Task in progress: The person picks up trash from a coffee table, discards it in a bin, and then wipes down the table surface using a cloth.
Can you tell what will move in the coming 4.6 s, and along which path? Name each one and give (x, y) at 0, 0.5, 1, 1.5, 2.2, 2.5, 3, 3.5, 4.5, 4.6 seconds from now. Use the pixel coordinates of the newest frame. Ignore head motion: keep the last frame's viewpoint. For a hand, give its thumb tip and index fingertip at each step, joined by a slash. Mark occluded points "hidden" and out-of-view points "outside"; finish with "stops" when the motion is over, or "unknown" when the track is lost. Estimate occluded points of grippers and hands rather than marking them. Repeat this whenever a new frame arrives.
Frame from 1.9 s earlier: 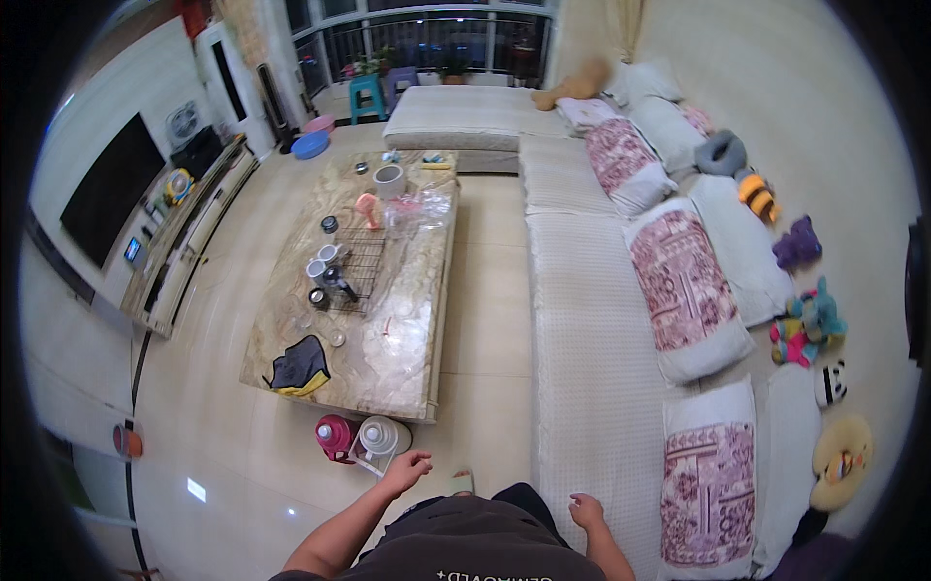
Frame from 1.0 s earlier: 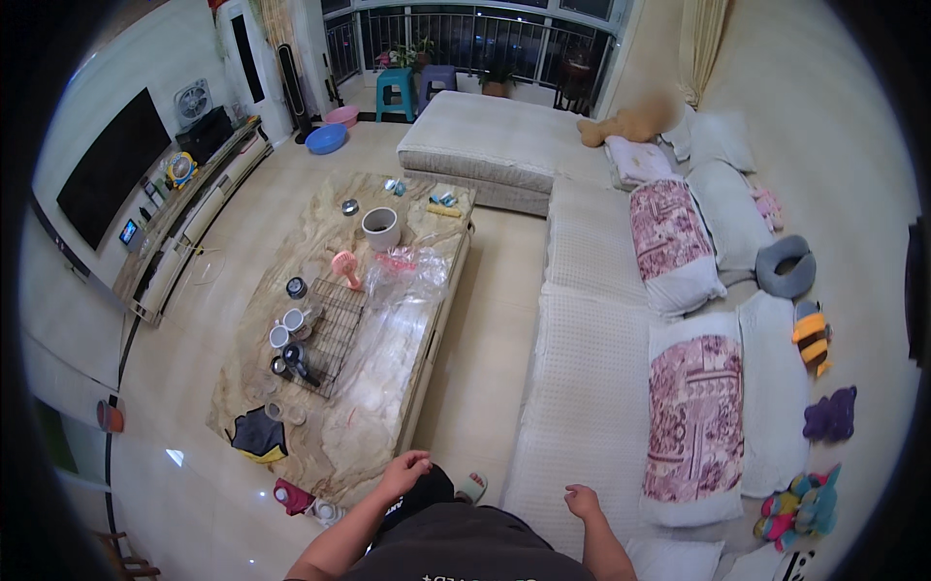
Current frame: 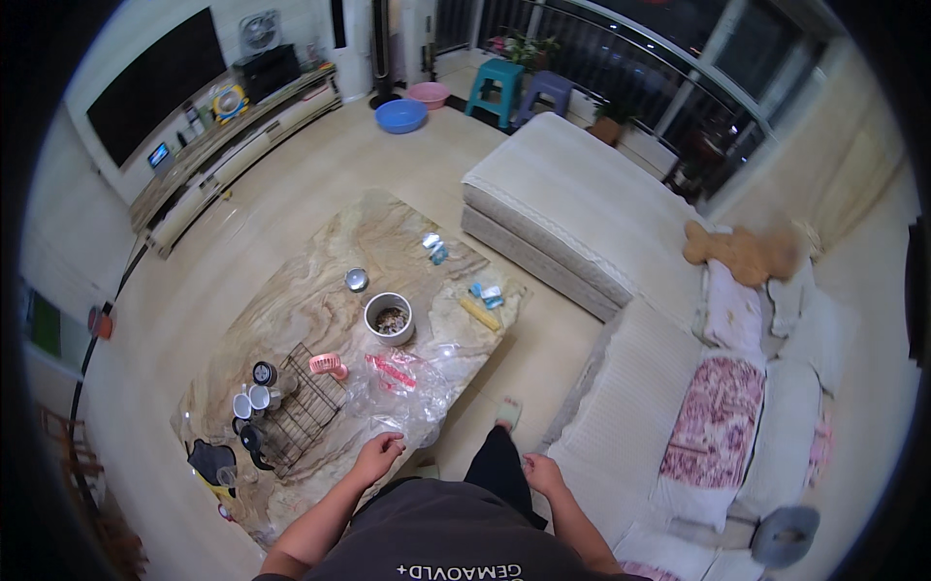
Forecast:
blue and white yogurt cup: (438, 254) (438, 254) (438, 254) (438, 254) (435, 256) (435, 257) (432, 260) (436, 260) (440, 311) (441, 311)
silver foil lid: (432, 241) (432, 241) (432, 241) (432, 241) (424, 255) (423, 257) (418, 269) stops
left hand: (400, 447)/(401, 439) (469, 396)/(468, 395) (474, 406)/(474, 405) (509, 381)/(510, 381) (521, 357)/(521, 355) (522, 353)/(522, 351) (521, 352)/(522, 351) (496, 328)/(497, 327) (451, 315)/(442, 317) (451, 315)/(442, 318)
right hand: (525, 466)/(525, 456) (554, 321)/(548, 314) (504, 294)/(497, 284) (450, 262)/(431, 234) (446, 264)/(425, 250) (448, 266)/(426, 254) (443, 268)/(419, 257) (445, 268)/(439, 247) (440, 277)/(430, 272) (432, 263)/(424, 258)

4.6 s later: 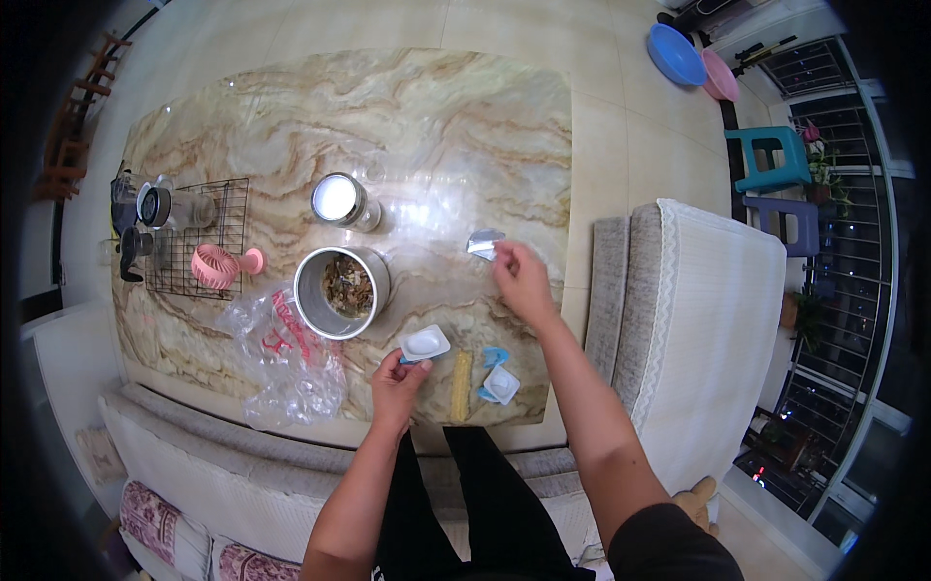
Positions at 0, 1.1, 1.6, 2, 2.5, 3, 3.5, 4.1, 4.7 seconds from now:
blue and white yogurt cup: (423, 346) (418, 415) (412, 423) (408, 426) (404, 418) (379, 424) (348, 436) (315, 450) (326, 468)
silver foil lid: (484, 245) (504, 376) (493, 376) hidden hidden hidden hidden hidden hidden
blue and white yogurt cup: (500, 385) (500, 385) (491, 391) (481, 395) (479, 400) (453, 388) (463, 389) (457, 381) (483, 408)
blue peel-off lid: (495, 356) (495, 356) (495, 356) (488, 356) (484, 386) (465, 376) hidden hidden hidden
yellow corn cob: (461, 385) (461, 385) (461, 385) (461, 385) (461, 385) (461, 385) (458, 387) (461, 388) (474, 408)
left hand: (428, 364)/(419, 348) (419, 427)/(416, 413) (415, 435)/(412, 419) (412, 437)/(409, 423) (409, 428)/(406, 416) (385, 433)/(382, 423) (355, 443)/(353, 434) (326, 459)/(323, 449) (340, 473)/(336, 462)
right hand: (497, 266)/(498, 246) (506, 384)/(509, 388) (494, 388)/(495, 388) (489, 386)/(500, 348) (483, 396)/(487, 375) (458, 379)/(483, 373) (470, 382)/(481, 377) (471, 370)/(486, 369) (488, 392)/(491, 380)

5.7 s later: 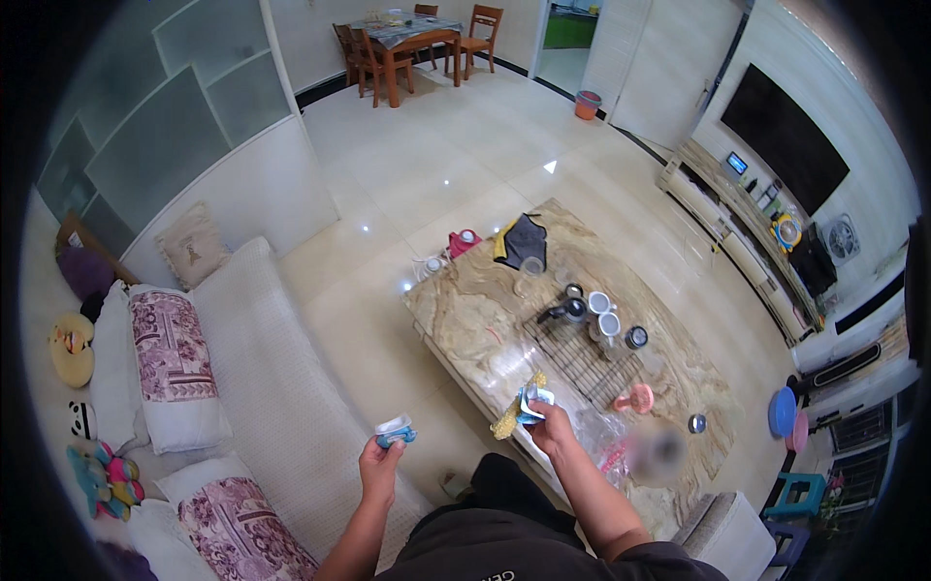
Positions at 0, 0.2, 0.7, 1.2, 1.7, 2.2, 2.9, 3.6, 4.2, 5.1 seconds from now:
blue and white yogurt cup: (394, 431) (366, 397) (328, 277) (316, 198) (379, 136) (414, 100) (494, 71) (536, 64) (574, 69) (592, 97)
blue and white yogurt cup: (535, 405) (501, 360) (422, 245) (415, 188) (462, 158) (497, 106) (553, 100) (581, 72) (599, 72) (593, 102)
yellow corn cob: (519, 407) (479, 354) (397, 217) (394, 153) (444, 122) (484, 75) (544, 73) (578, 49) (599, 52) (597, 83)
left hand: (402, 444)/(397, 433) (367, 399)/(364, 390) (326, 270)/(325, 264) (315, 187)/(316, 185) (376, 123)/(378, 122) (415, 89)/(416, 88) (496, 58)/(497, 60) (542, 54)/(542, 56) (579, 58)/(578, 59) (577, 86)/(572, 87)
right hand: (530, 403)/(528, 395) (494, 356)/(493, 350) (414, 240)/(415, 238) (411, 182)/(416, 182) (460, 152)/(465, 154) (495, 101)/(498, 103) (552, 97)/(556, 100) (581, 69)/(582, 71) (600, 69)/(600, 72) (592, 97)/(592, 101)

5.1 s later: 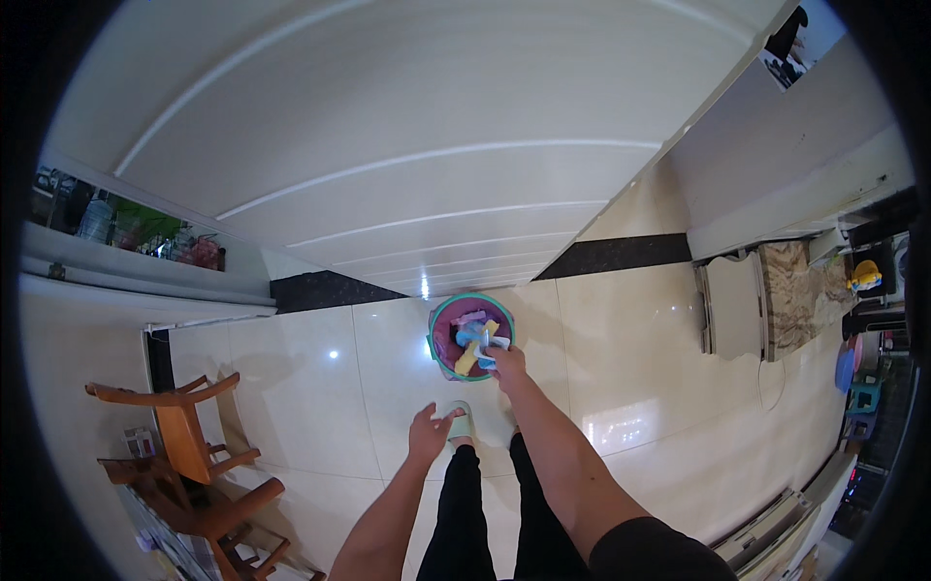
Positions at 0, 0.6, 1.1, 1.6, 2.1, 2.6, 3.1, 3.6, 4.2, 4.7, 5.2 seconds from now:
blue and white yogurt cup: (493, 350) (466, 345) (466, 345) hidden hidden hidden hidden hidden hidden hidden hidden
left hand: (448, 420)/(427, 407) (414, 447)/(408, 436) (398, 450)/(401, 457) (452, 447)/(443, 455) (540, 572)/(534, 569) (595, 577)/(591, 572) outside outside outside outside outside
right hand: (480, 350)/(486, 346) (458, 340)/(473, 347) (502, 377)/(495, 394) (602, 528)/(583, 535) outside outside outside outside outside outside outside

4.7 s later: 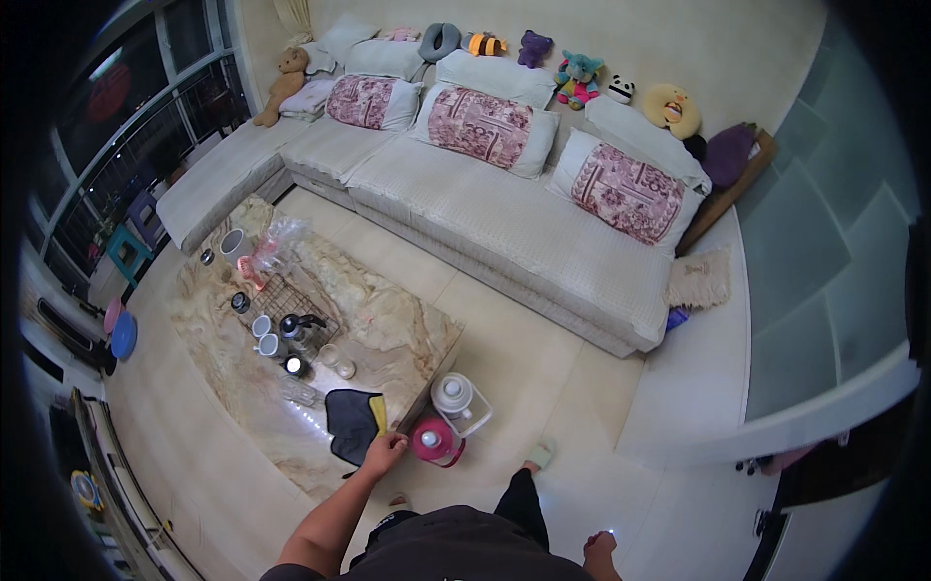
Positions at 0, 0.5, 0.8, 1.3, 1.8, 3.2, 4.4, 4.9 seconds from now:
left hand: (403, 443)/(403, 442) (497, 400)/(491, 399) (477, 373)/(473, 375) (439, 297)/(434, 302) (419, 293)/(420, 300) (334, 250)/(336, 258) (311, 251)/(323, 278) (300, 258)/(298, 264)
right hand: (605, 530)/(604, 531) (650, 362)/(650, 366) (612, 333)/(613, 336) (566, 252)/(567, 253) (470, 183)/(472, 185) (313, 253)/(317, 260) (279, 166)/(276, 173) (276, 183)/(269, 186)

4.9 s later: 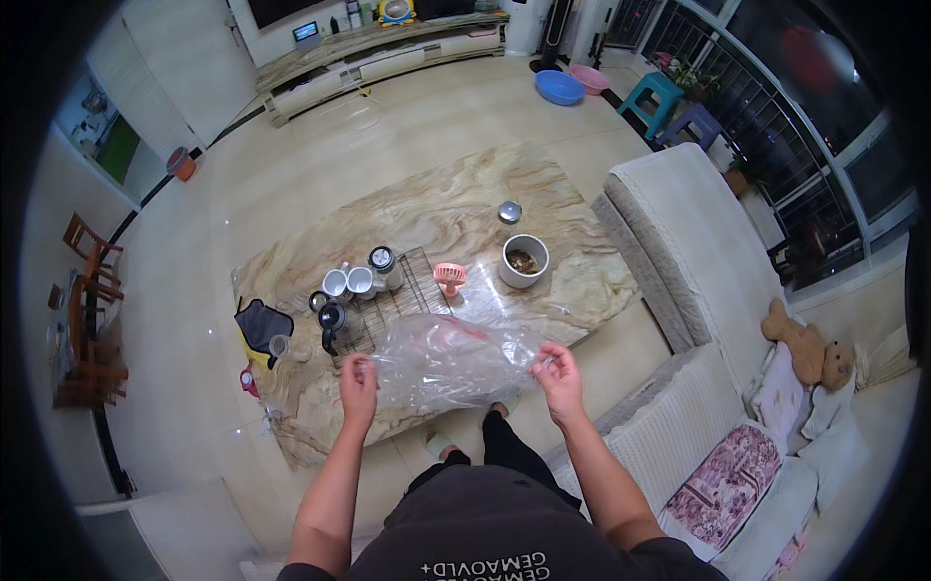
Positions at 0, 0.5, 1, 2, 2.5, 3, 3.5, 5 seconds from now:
clear plastic bag with red print: (451, 360) (439, 363) (446, 360) (464, 370) (463, 366) (461, 368) (448, 374) (439, 400)
left hand: (370, 368)/(366, 362) (346, 372)/(354, 366) (412, 432)/(400, 416) (453, 402)/(441, 370) (448, 401)/(436, 369) (461, 407)/(458, 384) (457, 384)/(455, 372) (438, 404)/(416, 380)
right hand: (538, 364)/(544, 348) (524, 352)/(526, 336) (527, 388)/(521, 373) (472, 373)/(467, 349) (493, 357)/(495, 334) (502, 355)/(507, 348) (458, 366)/(453, 360) (461, 383)/(463, 377)

